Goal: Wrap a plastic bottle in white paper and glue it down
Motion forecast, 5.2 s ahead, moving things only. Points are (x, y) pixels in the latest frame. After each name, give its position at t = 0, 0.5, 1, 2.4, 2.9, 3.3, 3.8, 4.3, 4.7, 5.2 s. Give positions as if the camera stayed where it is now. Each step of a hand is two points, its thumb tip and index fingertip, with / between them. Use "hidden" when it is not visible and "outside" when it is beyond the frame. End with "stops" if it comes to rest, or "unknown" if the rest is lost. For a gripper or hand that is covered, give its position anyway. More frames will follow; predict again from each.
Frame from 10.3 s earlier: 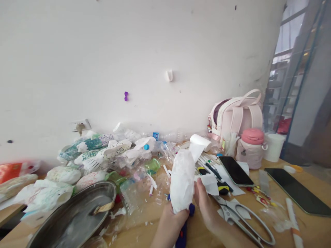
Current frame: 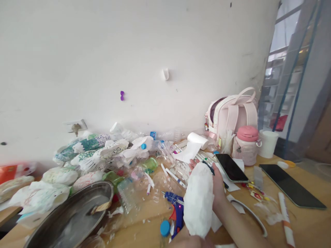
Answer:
plastic bottle wrapped in white paper: (199, 200) (182, 194) hidden (128, 183) (146, 169) (146, 172) (136, 177) (138, 176) (137, 177) (116, 180)
white tissue paper sheet: hidden hidden hidden (175, 230) (185, 197) (186, 192) (177, 188) (177, 193) (176, 191) (171, 196)
torn strip of white paper: hidden hidden hidden hidden hidden hidden hidden (162, 215) (164, 215) (164, 224)
right hand: (209, 161)/(195, 159) (190, 186)/(176, 178) (200, 162)/(181, 167) (166, 210)/(167, 211) (191, 170)/(188, 173) (195, 170)/(197, 166) (172, 202)/(176, 203) (178, 185)/(180, 193) (179, 184)/(180, 192) (180, 199)/(177, 202)

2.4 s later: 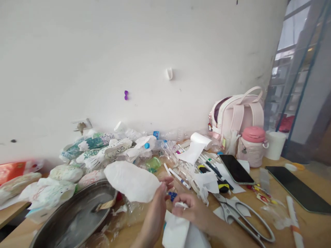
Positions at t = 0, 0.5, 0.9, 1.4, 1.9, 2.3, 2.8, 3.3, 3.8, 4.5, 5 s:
plastic bottle wrapped in white paper: (133, 182) (151, 169) (151, 172) (141, 176) (143, 175) (142, 176) (121, 179) (140, 181) (138, 179) stops
white tissue paper sheet: (180, 231) (190, 198) (191, 193) (182, 189) (182, 193) (181, 192) (176, 196) (178, 186) (190, 208) (184, 204) (178, 213)
torn strip of white paper: hidden hidden hidden hidden (170, 217) (172, 217) (173, 226) stops
left hand: (164, 181)/(169, 179) (174, 190)/(176, 188) (179, 195)/(173, 197) (173, 190)/(169, 190) (174, 191)/(174, 190) (173, 191)/(171, 188) (161, 184)/(155, 182) (177, 194)/(172, 198) (173, 190)/(170, 186) (175, 193)/(170, 192) (173, 192)/(171, 192)
right hand: (171, 210)/(172, 212) (196, 171)/(193, 173) (200, 171)/(202, 167) (177, 202)/(181, 204) (182, 186)/(185, 193) (183, 185)/(184, 192) (185, 200)/(182, 203) (185, 182)/(185, 193) (193, 178)/(192, 185) (188, 179)/(193, 171) (181, 192)/(181, 192)

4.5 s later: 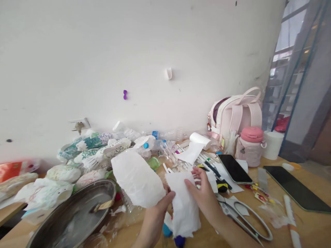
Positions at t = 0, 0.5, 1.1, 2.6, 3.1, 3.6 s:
plastic bottle wrapped in white paper: (138, 179) (138, 178) (148, 177) (146, 171) (155, 169) (137, 169)
white tissue paper sheet: (184, 203) (177, 212) (179, 215) (192, 181) (178, 197) (178, 180)
left hand: (175, 193)/(169, 192) (172, 191)/(170, 191) (176, 192)/(173, 190) (171, 190)/(168, 197) (177, 191)/(174, 183) (164, 184)/(161, 183)
right hand: (187, 179)/(192, 171) (180, 192)/(180, 191) (181, 195)/(179, 195) (201, 170)/(198, 173) (180, 192)/(179, 195) (195, 172)/(194, 172)

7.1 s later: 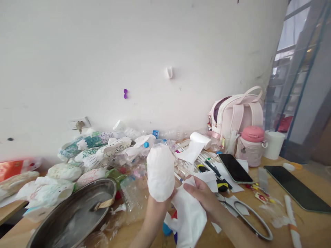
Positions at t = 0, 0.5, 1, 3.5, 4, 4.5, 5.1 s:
plastic bottle wrapped in white paper: (161, 172) (151, 169) (136, 165) (182, 175) (181, 176) (181, 173) (184, 170)
white tissue paper sheet: (189, 214) (186, 210) (187, 184) (201, 171) (196, 179) (191, 179) (185, 179)
left hand: (174, 189)/(170, 190) (171, 187)/(166, 182) (159, 177)/(153, 177) (187, 198)/(185, 200) (188, 200)/(189, 191) (185, 199)/(191, 192) (185, 201)/(186, 194)
right hand: (183, 185)/(184, 185) (188, 176)/(194, 178) (203, 163)/(206, 163) (195, 194)/(197, 175) (190, 204)/(195, 182) (190, 201)/(193, 179) (183, 203)/(176, 183)

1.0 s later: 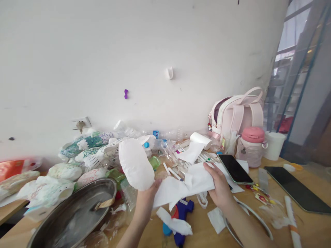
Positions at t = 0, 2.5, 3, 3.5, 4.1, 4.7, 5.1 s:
plastic bottle wrapped in white paper: (136, 165) (181, 175) (180, 176) (180, 173) (183, 171) (185, 169) (185, 156)
white tissue paper sheet: (186, 185) (201, 171) (195, 179) (191, 179) (184, 179) stops
left hand: (159, 177)/(153, 177) (186, 198)/(184, 200) (187, 201)/(188, 191) (184, 200)/(190, 193) (185, 201)/(185, 194) (180, 194)/(183, 198) (181, 196)/(182, 201)
right hand: (203, 163)/(205, 163) (194, 194)/(197, 175) (189, 204)/(194, 182) (189, 201)/(192, 180) (182, 203)/(175, 183) (180, 211)/(170, 194) (201, 166)/(200, 173)

